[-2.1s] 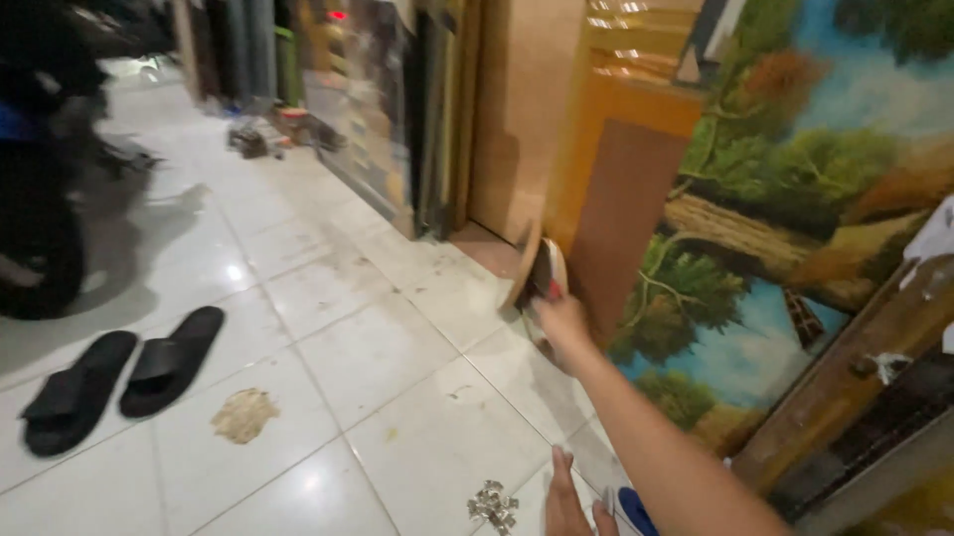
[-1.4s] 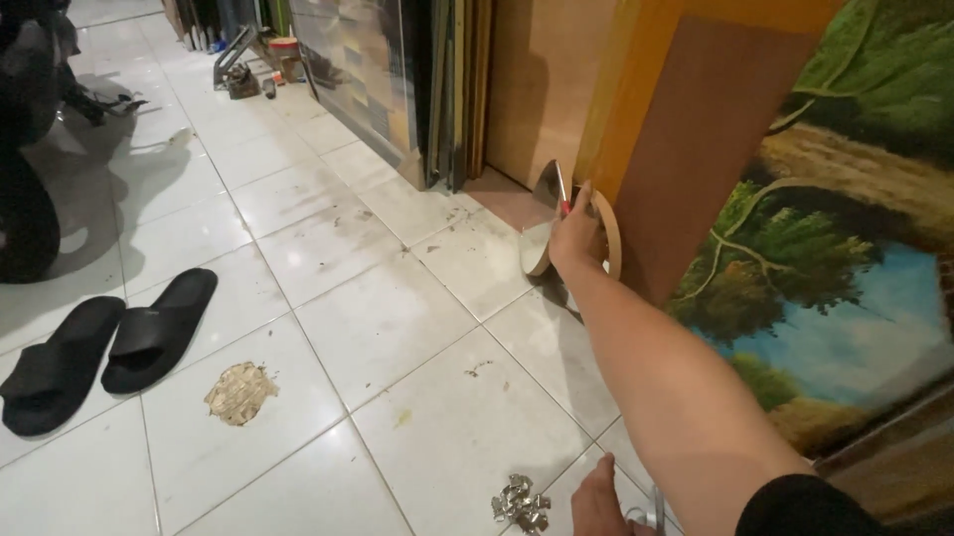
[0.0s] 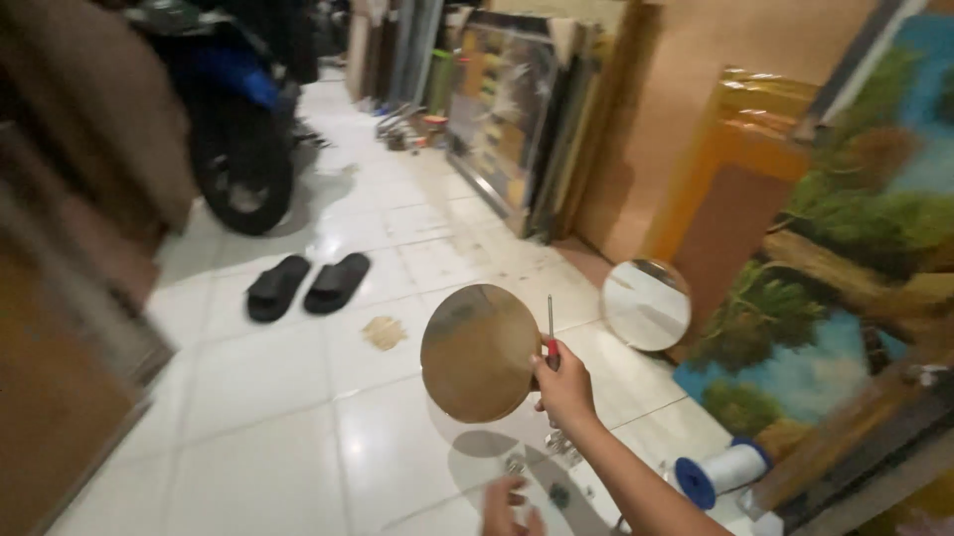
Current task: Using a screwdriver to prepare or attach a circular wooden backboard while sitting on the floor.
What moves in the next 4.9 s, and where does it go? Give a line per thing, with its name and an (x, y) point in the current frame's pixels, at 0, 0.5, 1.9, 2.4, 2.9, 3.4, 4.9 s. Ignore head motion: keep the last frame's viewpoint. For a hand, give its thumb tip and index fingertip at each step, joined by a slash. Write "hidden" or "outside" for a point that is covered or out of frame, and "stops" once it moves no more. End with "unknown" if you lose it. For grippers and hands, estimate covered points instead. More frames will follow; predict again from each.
round mirror with wooden backboard: (480, 353) (258, 494) (331, 456) (351, 498) (349, 516) (341, 523) (340, 523)
screwdriver with clear and red handle: (553, 353) hidden (413, 478) (436, 473) (432, 493) (427, 499) (394, 471)
left hand: (534, 506)/(525, 476) (116, 468)/(224, 473) (300, 488)/(298, 477) (302, 529)/(300, 516) (289, 531)/(266, 527) outside/(273, 529) outside/(385, 525)
right hand: (536, 358)/(534, 340) (348, 484)/(332, 468) (381, 481)/(399, 483) (407, 479)/(420, 476) (419, 521)/(427, 519) (411, 528)/(425, 523) (393, 456)/(396, 426)

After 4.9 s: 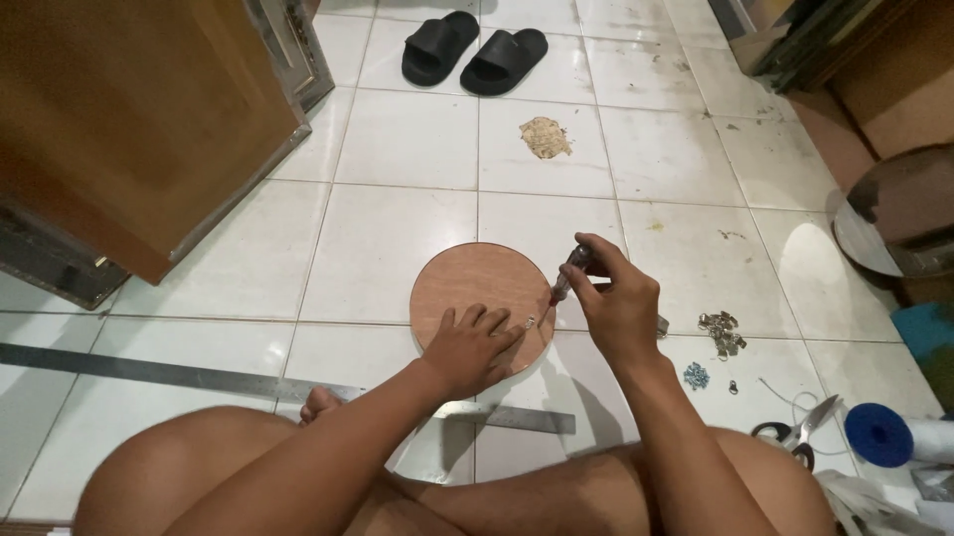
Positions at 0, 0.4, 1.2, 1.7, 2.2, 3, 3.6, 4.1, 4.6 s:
right hand: (566, 270)/(580, 239) (563, 265)/(577, 236) (561, 256)/(577, 231) (548, 263)/(580, 255) (562, 256)/(589, 241) (560, 256)/(586, 239) (559, 257)/(581, 240) (570, 261)/(570, 235) (552, 244)/(570, 247)

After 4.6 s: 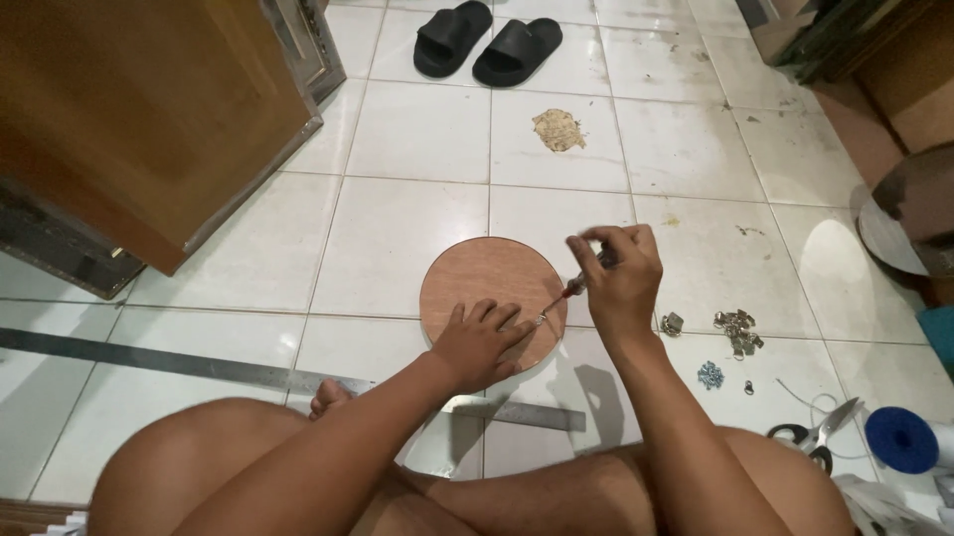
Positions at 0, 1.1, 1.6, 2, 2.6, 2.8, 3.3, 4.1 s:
right hand: (566, 238)/(583, 242) (563, 242)/(585, 234) (578, 254)/(566, 232) (562, 239)/(572, 227) (576, 266)/(554, 248) (550, 242)/(570, 241) (584, 259)/(581, 231) (594, 258)/(582, 231)

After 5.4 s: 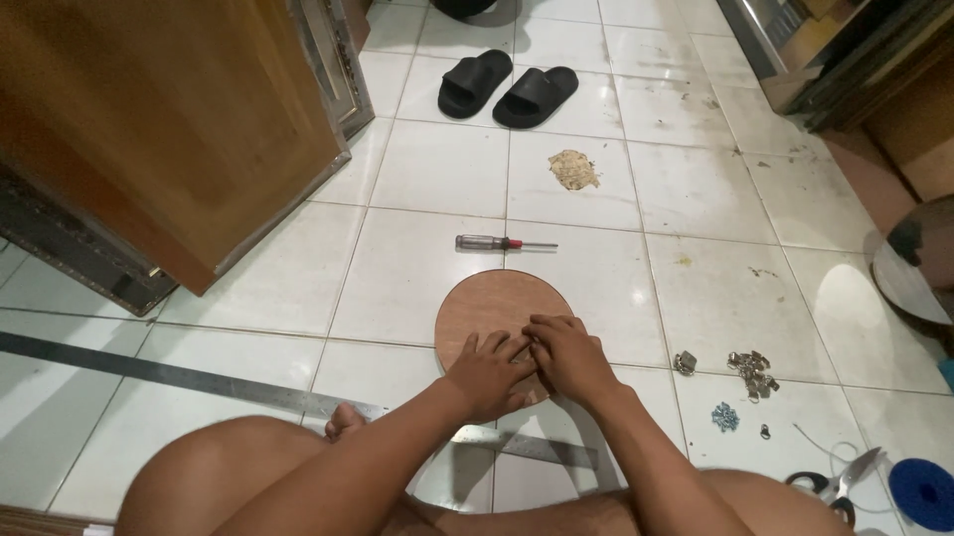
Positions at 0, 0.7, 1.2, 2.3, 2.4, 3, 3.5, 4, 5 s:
screwdriver with clear and red handle: (505, 243) (502, 243) (480, 212) (595, 307) stops
left hand: (525, 398)/(535, 366) (523, 384)/(545, 352) (517, 391)/(544, 348) (526, 399)/(543, 358) stops
right hand: (537, 344)/(525, 330) (491, 254)/(480, 241) (485, 210)/(483, 214) (601, 288)/(611, 267) (601, 289)/(612, 267) (592, 293)/(606, 272) (583, 296)/(616, 295) (606, 288)/(614, 250) (604, 266)/(607, 256)

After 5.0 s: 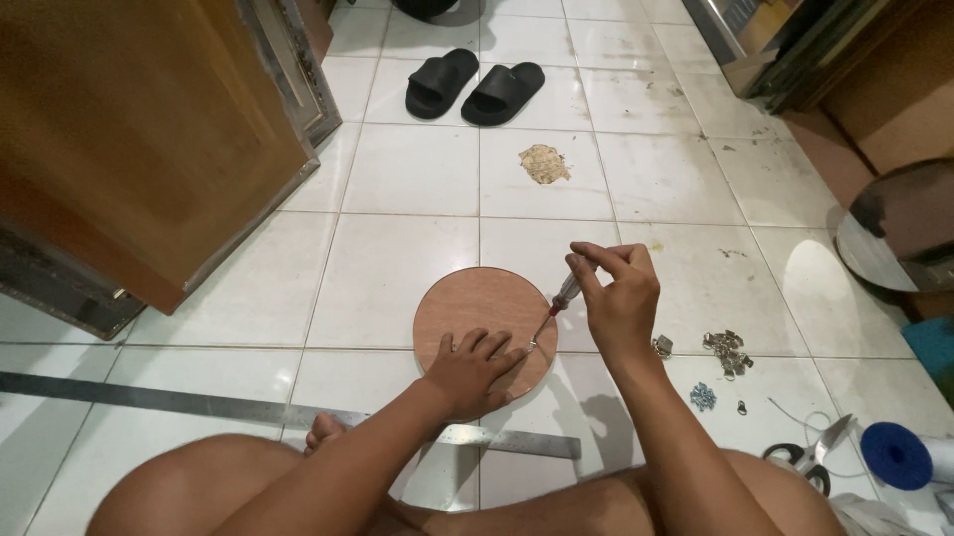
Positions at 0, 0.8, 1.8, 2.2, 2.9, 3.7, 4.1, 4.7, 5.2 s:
right hand: (573, 256)/(576, 246) (563, 259)/(567, 257) (559, 262)/(566, 248) (568, 277)/(554, 267) (562, 270)/(560, 256) (559, 262)/(565, 260) (574, 272)/(563, 268) (579, 266)/(567, 260) (578, 262)/(570, 255)

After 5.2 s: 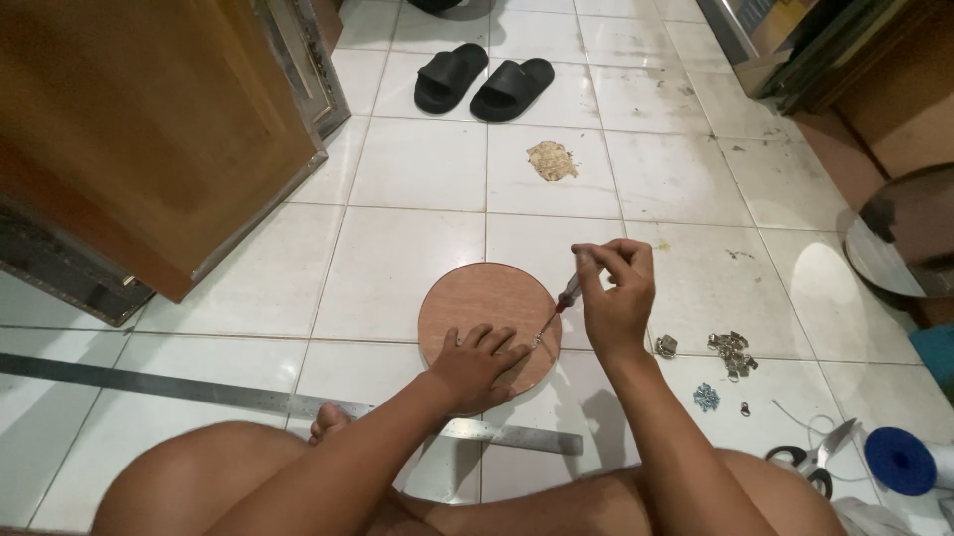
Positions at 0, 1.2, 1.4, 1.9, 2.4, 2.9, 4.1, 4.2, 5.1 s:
screwdriver with clear and red handle: (565, 299) (561, 298) (562, 296) (564, 298) (564, 294) (564, 316) (799, 362) (799, 365) (749, 368)
right hand: (586, 258)/(578, 250) (568, 260)/(583, 258) (576, 257)/(579, 254) (568, 259)/(589, 257) (573, 272)/(607, 224) (553, 323)/(555, 318) (765, 369)/(780, 380) (763, 370)/(781, 380) (719, 395)/(745, 402)

